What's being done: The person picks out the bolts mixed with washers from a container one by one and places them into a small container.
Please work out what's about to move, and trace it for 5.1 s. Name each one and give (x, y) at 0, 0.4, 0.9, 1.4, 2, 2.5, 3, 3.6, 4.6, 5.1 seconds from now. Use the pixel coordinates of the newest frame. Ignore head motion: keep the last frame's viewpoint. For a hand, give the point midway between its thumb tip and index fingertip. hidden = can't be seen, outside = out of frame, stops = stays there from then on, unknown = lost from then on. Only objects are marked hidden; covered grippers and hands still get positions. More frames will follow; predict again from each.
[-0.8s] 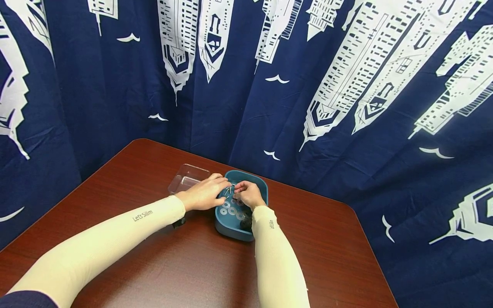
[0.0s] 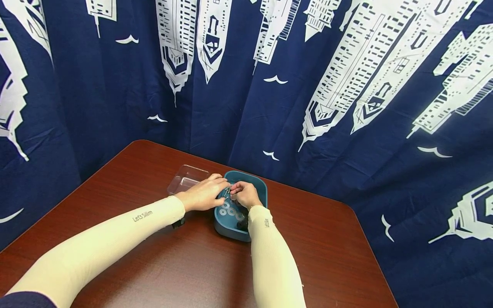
small silver bolt: hidden hidden hidden hidden (230, 192) (232, 189) (234, 185) (231, 178) (223, 174) (216, 172)
left hand: (233, 193) (232, 193) (233, 193) (233, 193) (232, 193) (233, 194) (233, 193) (228, 190) (204, 177) (194, 175)
right hand: (236, 194) (236, 194) (235, 194) (236, 194) (235, 193) (238, 189) (239, 182) (237, 175) (227, 169) (221, 168)

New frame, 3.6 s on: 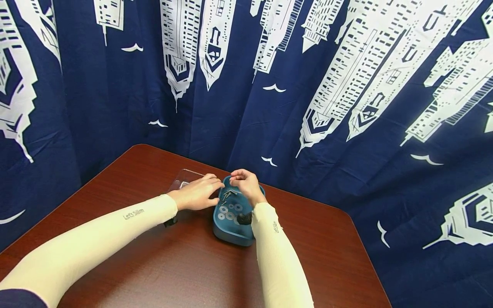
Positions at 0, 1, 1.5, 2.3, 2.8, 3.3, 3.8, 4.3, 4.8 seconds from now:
small silver bolt: (230, 182) (222, 178) (216, 176) (205, 177) (202, 182) (194, 195) stops
left hand: (227, 194) (203, 181) (194, 179) (186, 182) unknown
right hand: (236, 179) (226, 173) (220, 172) (210, 172) (205, 172) (205, 172) (208, 171) (217, 173) (225, 175)

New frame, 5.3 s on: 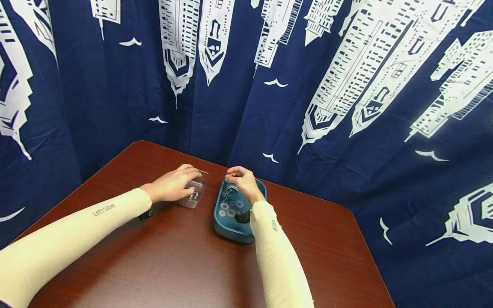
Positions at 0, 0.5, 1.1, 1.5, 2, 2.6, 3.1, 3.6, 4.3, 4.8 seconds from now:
left hand: (203, 182) (214, 184) (227, 188) (231, 190) stops
right hand: (232, 176) (237, 180) (239, 185) (238, 187) (236, 192) (232, 197) stops

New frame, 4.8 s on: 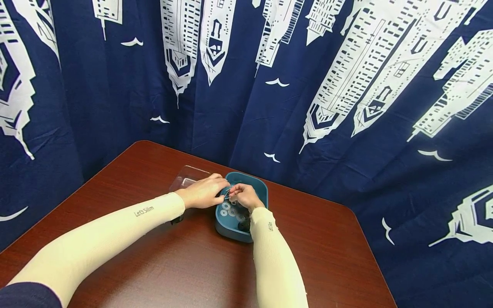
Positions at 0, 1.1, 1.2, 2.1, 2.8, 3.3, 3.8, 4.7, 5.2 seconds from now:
small silver bolt: (230, 195) (235, 186) (234, 185) (228, 179) (218, 176) (211, 175) (206, 175) (196, 173) (195, 195)
left hand: (232, 193) (232, 193) (232, 193) (221, 183) (200, 175) (189, 172) (186, 176) stops
right hand: (235, 196) (241, 185) (241, 184) (237, 177) (227, 175) (220, 174) (214, 174) (204, 172) (203, 173)

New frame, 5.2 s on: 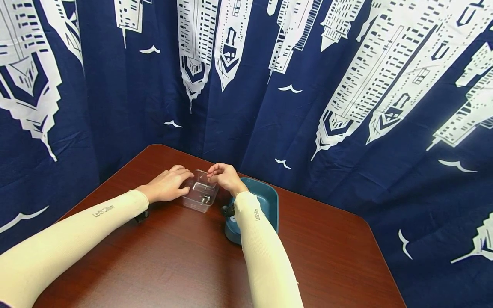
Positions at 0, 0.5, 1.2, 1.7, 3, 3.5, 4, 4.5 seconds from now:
left hand: (196, 182) (197, 182) (196, 182) (201, 181) (229, 188) (237, 191) (242, 194) (242, 196)
right hand: (214, 177) (219, 176) (230, 178) (238, 178) (253, 187) (251, 188) (252, 191) (251, 194)

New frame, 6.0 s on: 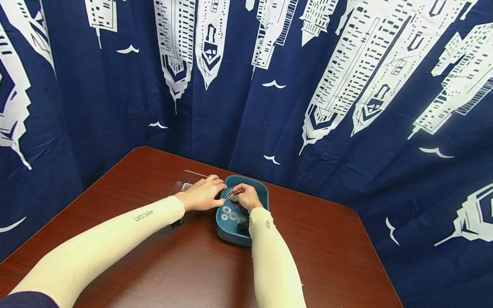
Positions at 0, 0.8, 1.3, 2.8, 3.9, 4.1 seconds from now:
small silver bolt: (230, 196) (229, 197) (230, 198) (236, 188) (227, 178) (224, 178)
left hand: (232, 194) (231, 194) (231, 194) (231, 195) (215, 188) (210, 186)
right hand: (237, 195) (236, 197) (238, 197) (242, 186) (234, 177) (232, 176)

